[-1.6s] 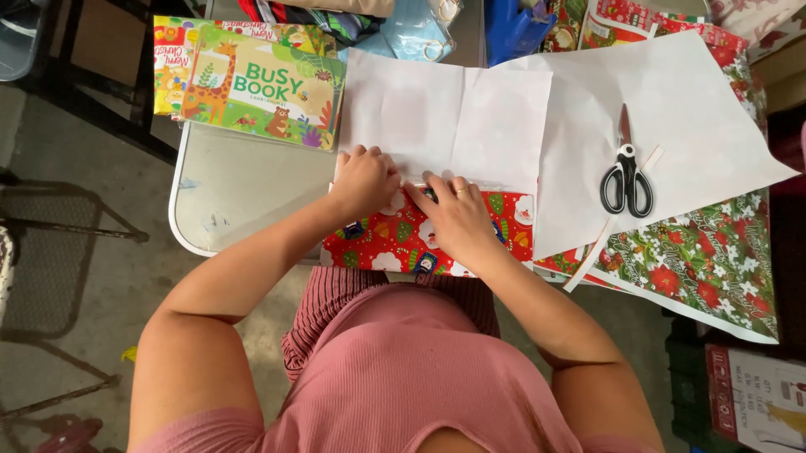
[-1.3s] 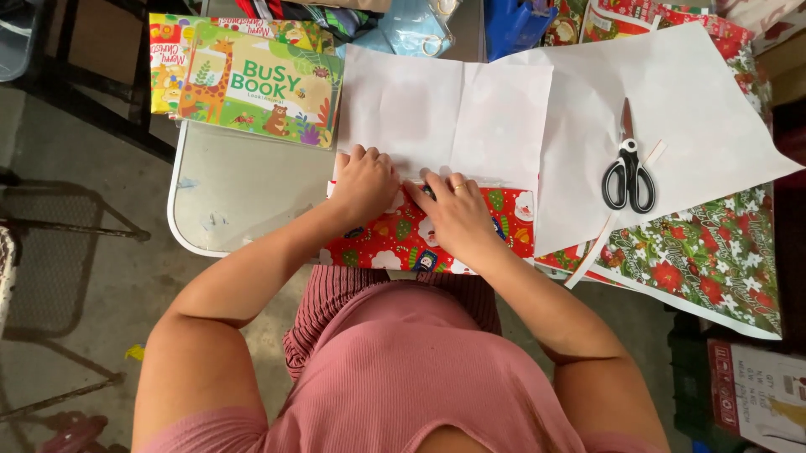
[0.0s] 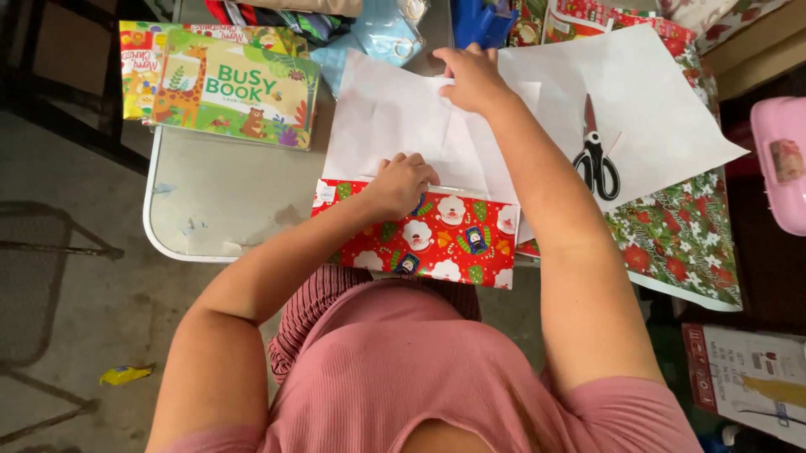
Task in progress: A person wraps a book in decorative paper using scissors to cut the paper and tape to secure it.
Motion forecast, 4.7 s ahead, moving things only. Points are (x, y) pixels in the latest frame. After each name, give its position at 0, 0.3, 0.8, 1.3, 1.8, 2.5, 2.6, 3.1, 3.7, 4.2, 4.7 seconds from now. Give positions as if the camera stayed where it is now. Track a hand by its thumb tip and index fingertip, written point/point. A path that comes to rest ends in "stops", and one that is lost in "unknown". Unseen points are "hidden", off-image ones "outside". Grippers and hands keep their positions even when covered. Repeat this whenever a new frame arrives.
book in red Santa wrapping paper: (418, 220) (418, 226) (416, 235) (418, 226) (419, 203) (420, 224) (420, 225) (418, 228) (417, 232) (415, 236) (376, 186)
left hand: (425, 180)/(437, 186) (429, 183)/(442, 190) (428, 195)/(439, 199) (419, 191)/(441, 190) (428, 172)/(432, 170) (384, 329)/(396, 320) (376, 306)/(382, 281) (379, 269)/(379, 254) (384, 272)/(380, 266) (371, 260)/(369, 260) (324, 178)/(313, 178)
right hand: (440, 89)/(433, 53) (440, 84)/(433, 70) (437, 94)/(438, 86) (421, 76)/(431, 77) (416, 46)/(423, 49) (403, 268)/(411, 275) (400, 274)/(408, 281) (451, 281)/(440, 243) (460, 277)/(453, 265) (487, 260)/(481, 255) (444, 250)/(443, 237)

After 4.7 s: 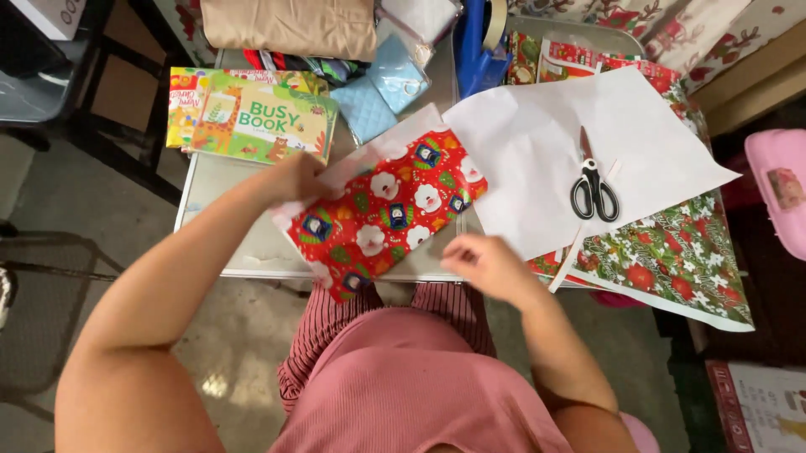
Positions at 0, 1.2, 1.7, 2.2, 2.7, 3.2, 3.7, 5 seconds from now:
book in red Santa wrapping paper: (384, 205) (419, 218) (415, 221) (417, 218) (417, 216) (424, 205) (417, 217) (415, 215)
left hand: (336, 197)/(326, 198) (416, 282)/(424, 253) (407, 263)/(404, 259) (419, 249)/(418, 243) (428, 247)/(425, 238) (430, 239)/(427, 232) (399, 258)/(388, 260) (401, 258)/(392, 245)
right hand: (446, 262)/(445, 251) (433, 189)/(421, 172) (484, 278)/(484, 248) (495, 264)/(489, 256) (464, 255)/(461, 254) (452, 252)/(448, 247) (441, 263)/(446, 261) (460, 242)/(470, 236)

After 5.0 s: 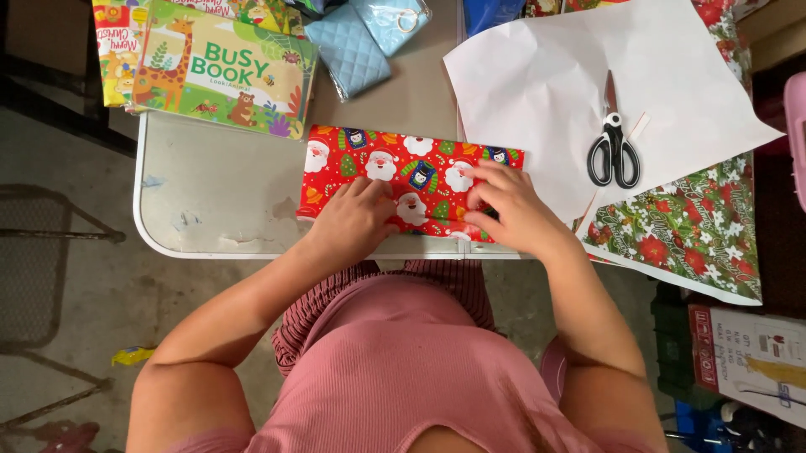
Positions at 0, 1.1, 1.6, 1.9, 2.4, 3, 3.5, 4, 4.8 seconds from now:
book in red Santa wrapping paper: (412, 184) (405, 201) (405, 201) (404, 202) (405, 193) (408, 194) (408, 196) (406, 187) (406, 189)
left hand: (397, 231)/(386, 217) (416, 244)/(404, 245) (403, 261)/(394, 267) (403, 256)/(396, 261) (406, 230)/(396, 222) (413, 173)/(408, 136) (410, 181)/(415, 167) (411, 238)/(423, 215) (325, 215)/(305, 200)
right hand: (463, 215)/(474, 208) (410, 198)/(392, 157) (415, 244)/(388, 218) (415, 244)/(391, 223) (427, 234)/(435, 225) (431, 227)/(423, 230) (423, 239)/(420, 235) (425, 233)/(421, 224) (426, 236)/(415, 224)

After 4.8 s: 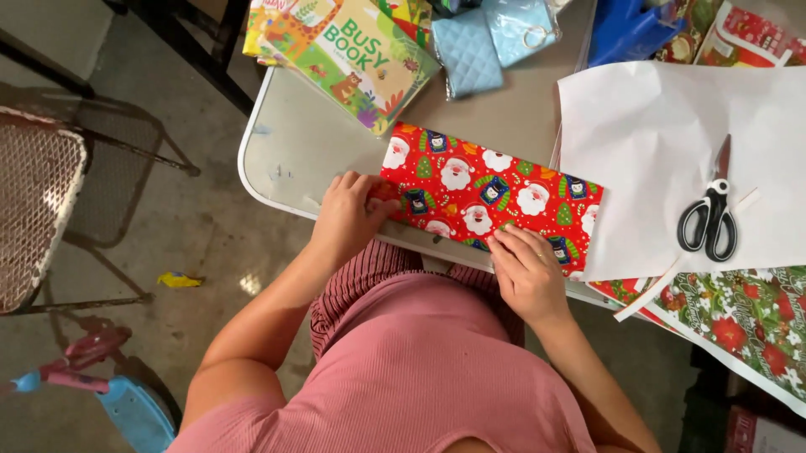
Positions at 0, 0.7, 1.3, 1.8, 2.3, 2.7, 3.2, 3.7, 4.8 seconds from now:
strip of clear tape: hidden hidden hidden (599, 106) (575, 77) (642, 100) (644, 101) (606, 129) (483, 228)
left hand: (398, 204)/(383, 185) (462, 264)/(478, 242) (466, 268)/(480, 230) (473, 274)/(477, 231) (470, 271)/(475, 231) (471, 272)/(477, 231) (470, 270)/(477, 232) (470, 271)/(476, 233) (468, 228)/(465, 231)
right hand: (492, 252)/(486, 238) (494, 242)/(491, 237) outside (599, 120)/(589, 135) (557, 84)/(549, 98) (632, 125)/(627, 140) (646, 138)/(637, 148) (597, 154)/(593, 161) (563, 230)/(563, 246)

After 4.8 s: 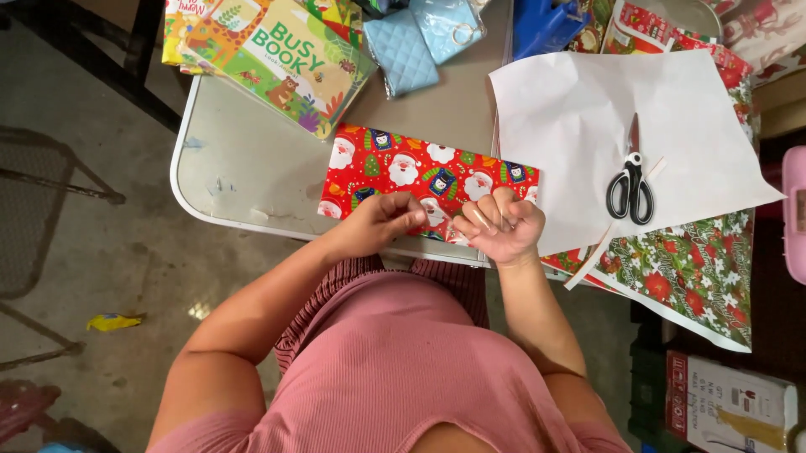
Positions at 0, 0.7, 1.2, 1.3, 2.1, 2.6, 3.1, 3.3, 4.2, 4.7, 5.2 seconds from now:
strip of clear tape: (441, 216) (417, 206) (395, 203) (392, 204) (387, 208) (380, 209) (383, 210) (382, 211) hidden hidden hidden
left hand: (427, 218)/(424, 222) (379, 201)/(379, 211) (368, 196)/(353, 208) (365, 197)/(348, 208) (363, 205)/(344, 213) (344, 201)/(319, 212) (404, 271)/(404, 208) (363, 258)/(346, 196) (399, 251)/(429, 217) (425, 274)/(438, 211) (415, 279)/(443, 207)
right hand: (513, 208)/(515, 224) (450, 210)/(466, 231) (420, 208)/(453, 228) (416, 207)/(452, 227) (407, 209)/(447, 225) (408, 213)/(439, 225) (411, 213)/(441, 221) (412, 211)/(441, 222) (537, 189)/(549, 207) (623, 38)/(616, 42) (602, 7)/(600, 15)

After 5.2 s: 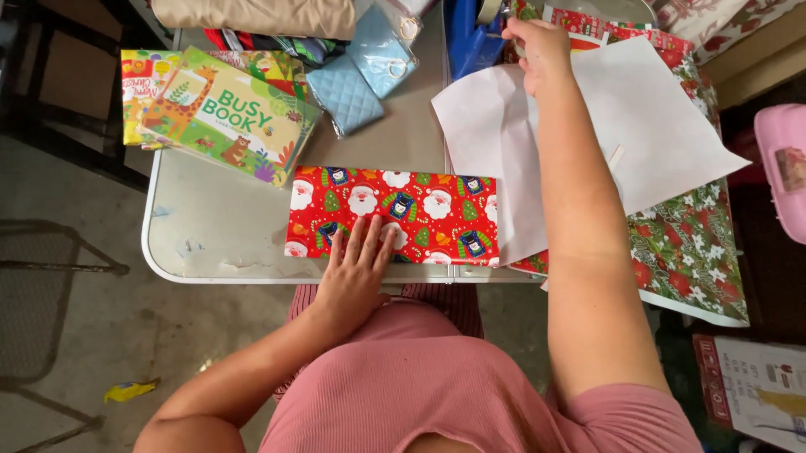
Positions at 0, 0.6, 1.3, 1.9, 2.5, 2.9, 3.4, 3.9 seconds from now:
strip of clear tape: hidden hidden (487, 69) (166, 221) (201, 261) hidden hidden hidden
strip of clear tape: hidden hidden hidden hidden (510, 27) (508, 136) (504, 154) (526, 172)
left hand: (387, 300)/(394, 227) (480, 96)/(477, 59) (479, 50)/(479, 52) (185, 224)/(186, 228) (206, 250)/(135, 280) (298, 159)/(264, 139) (513, 34)/(518, 39) (518, 65)/(518, 64)
right hand: (510, 19)/(510, 26) (518, 11)/(513, 17) (482, 73)/(488, 82) (513, 16)/(516, 23) (520, 17)/(518, 22) (520, 133)/(521, 138) (514, 147)/(514, 164) (529, 176)/(533, 187)

